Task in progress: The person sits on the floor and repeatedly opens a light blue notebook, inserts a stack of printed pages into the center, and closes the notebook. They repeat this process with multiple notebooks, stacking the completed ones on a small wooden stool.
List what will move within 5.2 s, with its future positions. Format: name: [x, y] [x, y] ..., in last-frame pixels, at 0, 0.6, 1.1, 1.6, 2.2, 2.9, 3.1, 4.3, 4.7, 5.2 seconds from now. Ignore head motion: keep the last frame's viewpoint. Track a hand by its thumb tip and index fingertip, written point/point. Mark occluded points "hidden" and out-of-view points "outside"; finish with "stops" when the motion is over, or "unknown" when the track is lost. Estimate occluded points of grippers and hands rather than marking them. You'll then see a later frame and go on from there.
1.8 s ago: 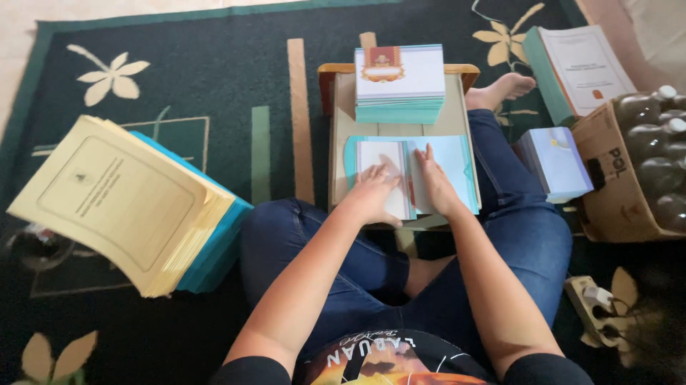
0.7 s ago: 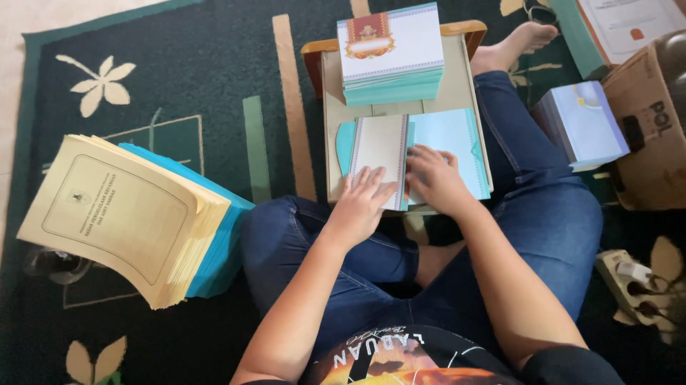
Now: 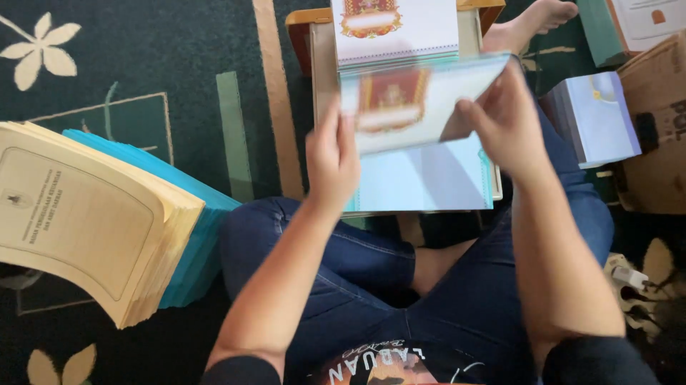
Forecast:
teal and white invitation card: [420, 105] [395, 31] stops
teal and white invitation card: [416, 176] [416, 176] [416, 153] [405, 153] [402, 156] [385, 155] [386, 154] [383, 174] [366, 192] [386, 190]
left hand: [349, 121]/[345, 99] [348, 40]/outside [434, 208]/[438, 176] [425, 174]/[431, 169] [425, 179]/[425, 173] [390, 171]/[391, 142] [389, 173]/[389, 142] [394, 215]/[416, 157] [407, 208]/[393, 155] [399, 180]/[389, 160]
right hand: [460, 108]/[474, 63] [444, 10]/outside [521, 181]/[516, 174] [443, 207]/[438, 189] [431, 208]/[431, 191] [413, 199]/[407, 166] [396, 150]/[400, 117] [477, 179]/[482, 154] [469, 176]/[480, 153] [464, 186]/[467, 160]

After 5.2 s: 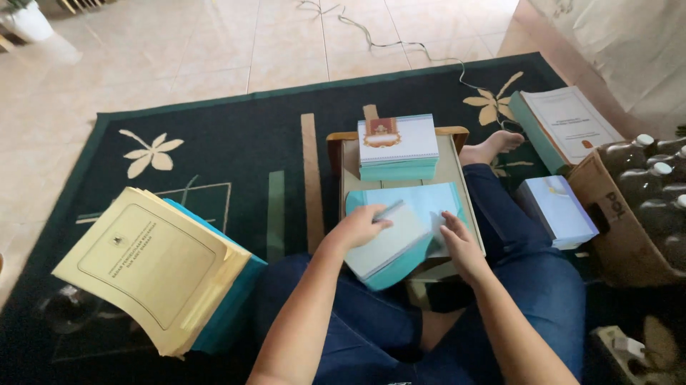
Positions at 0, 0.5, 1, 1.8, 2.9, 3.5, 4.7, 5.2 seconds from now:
teal and white invitation card: [388, 244] [389, 230] [383, 234] [385, 227] [384, 216] [385, 224] [385, 131] [384, 127]
stack of folded invitation cards: [398, 148] [398, 148] [398, 148] [398, 148] [398, 148] [398, 148] [398, 148] [387, 137]
left hand: [394, 222]/[387, 211] [386, 220]/[380, 193] [383, 221]/[379, 201] [375, 219]/[366, 188] [395, 220]/[385, 194] [407, 270]/[398, 219] [362, 143]/[361, 119] [365, 143]/[360, 117]
right hand: [443, 228]/[445, 212] [408, 237]/[411, 215] [386, 219]/[388, 194] [405, 233]/[402, 233] [399, 225]/[396, 209] [408, 235]/[404, 210] [404, 133]/[395, 109] [398, 125]/[422, 103]

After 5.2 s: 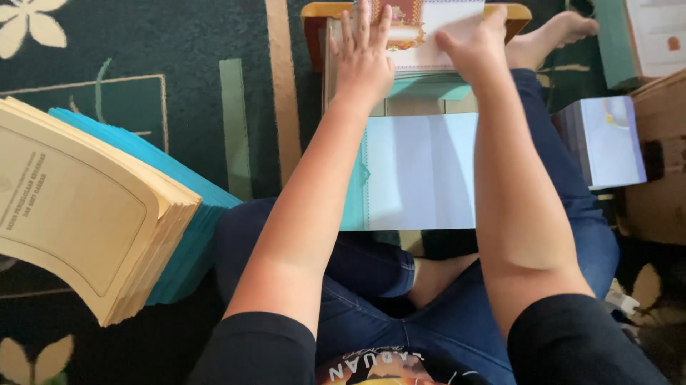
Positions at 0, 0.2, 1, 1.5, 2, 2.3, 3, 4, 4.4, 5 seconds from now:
stack of folded invitation cards: [420, 51] [426, 47] [434, 148] [433, 167] [438, 157] [440, 159] [435, 162] [456, 161] [443, 155] [440, 159]
left hand: [385, 54]/[386, 8] [392, 51]/[393, 4] [399, 174]/[373, 124] [411, 197]/[380, 127] [410, 184]/[378, 120] [410, 188]/[382, 126] [403, 186]/[393, 135] [435, 191]/[341, 108] [429, 177]/[404, 124] [424, 183]/[398, 142]
right hand: [442, 34]/[492, 4] [467, 26]/[469, 36] [454, 179]/[485, 136] [376, 218]/[387, 161] [503, 202]/[508, 119] [463, 207]/[506, 139] [416, 235]/[441, 129] [446, 198]/[516, 137] [438, 188]/[456, 167] [430, 193]/[443, 170]

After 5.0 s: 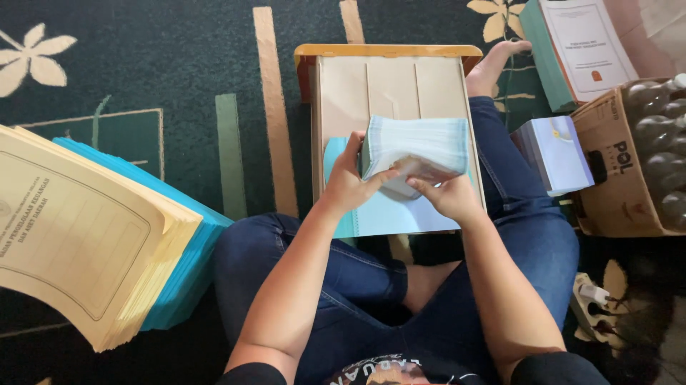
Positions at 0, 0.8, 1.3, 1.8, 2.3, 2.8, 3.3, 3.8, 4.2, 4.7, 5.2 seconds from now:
stack of folded invitation cards: [415, 154] [451, 158] [670, 162] [610, 134] [586, 136] [577, 139] [576, 142] [576, 143] [587, 150] stops
teal and white invitation card: [397, 212] [397, 212] [397, 212] [397, 212] [397, 212] [397, 212] [397, 212] [397, 212] [397, 212] [397, 212] [427, 177]
left hand: [403, 174]/[376, 141] [406, 160]/[406, 152] [614, 171]/[570, 159] [572, 204]/[573, 196] [570, 208]/[580, 205] [566, 209]/[575, 206] [563, 211]/[571, 210] [563, 212]/[572, 212] [561, 210]/[571, 210] [573, 202]/[582, 186] [429, 188]/[433, 163]
right hand: [410, 187]/[419, 166] [466, 293]/[480, 200] [628, 204]/[628, 200] [606, 158]/[593, 164] [585, 160]/[578, 169] [581, 163]/[569, 167] [580, 167]/[564, 170] [581, 166]/[565, 169] [596, 173]/[608, 189] [601, 184]/[623, 174] [470, 208]/[485, 186]

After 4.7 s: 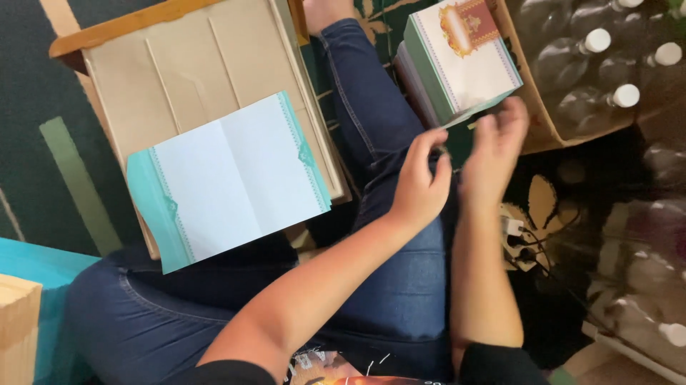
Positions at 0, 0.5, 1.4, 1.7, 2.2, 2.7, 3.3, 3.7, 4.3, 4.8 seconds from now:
teal and white invitation card: [230, 182] [237, 185] [216, 203] [214, 205] [220, 209] [232, 187] [231, 176] [233, 185] [218, 179] [210, 196]
left hand: [444, 156]/[448, 135] [268, 187]/[262, 157] [252, 181]/[261, 162] [236, 179]/[261, 161] [239, 186]/[248, 161] [207, 190]/[184, 145] [235, 171]/[225, 138] [261, 179]/[277, 152] [178, 155]/[171, 158] [225, 168]/[210, 133]
right hand: [486, 117]/[512, 96] [319, 200]/[332, 167] [272, 223]/[246, 198] [261, 235]/[230, 214] [244, 252]/[243, 222] [291, 212]/[287, 181] [243, 167]/[236, 129] [262, 174]/[272, 131] [267, 192]/[275, 150] [253, 223]/[233, 190]

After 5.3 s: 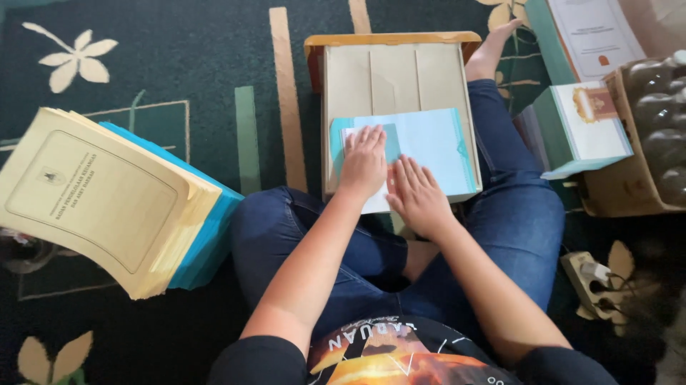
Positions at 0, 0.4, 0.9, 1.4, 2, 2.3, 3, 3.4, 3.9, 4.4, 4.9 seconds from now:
teal and white invitation card: [373, 168] [394, 165] [386, 161] [382, 161] [376, 158] [379, 163] [410, 81] [396, 86] stops
teal and white invitation card: [427, 148] [427, 148] [427, 148] [427, 148] [427, 148] [427, 148] [427, 148] [427, 148] [410, 157] [408, 158] [383, 159]
left hand: [381, 154]/[384, 133] [383, 156]/[391, 136] [393, 153]/[402, 154] [385, 149]/[377, 122] [402, 183]/[396, 149] [386, 203]/[393, 179] [401, 158]/[395, 130] [410, 193]/[406, 149] [413, 198]/[419, 166] [421, 193]/[414, 165] [390, 154]/[394, 131]
right hand: [386, 197]/[398, 162] [426, 178]/[429, 151] [426, 161]/[426, 150] [400, 165]/[390, 141] [402, 181]/[405, 155] [422, 169]/[413, 151] [445, 86]/[452, 79] [446, 88]/[454, 72] [465, 177]/[479, 153] [469, 159]/[457, 150] [401, 191]/[401, 170]

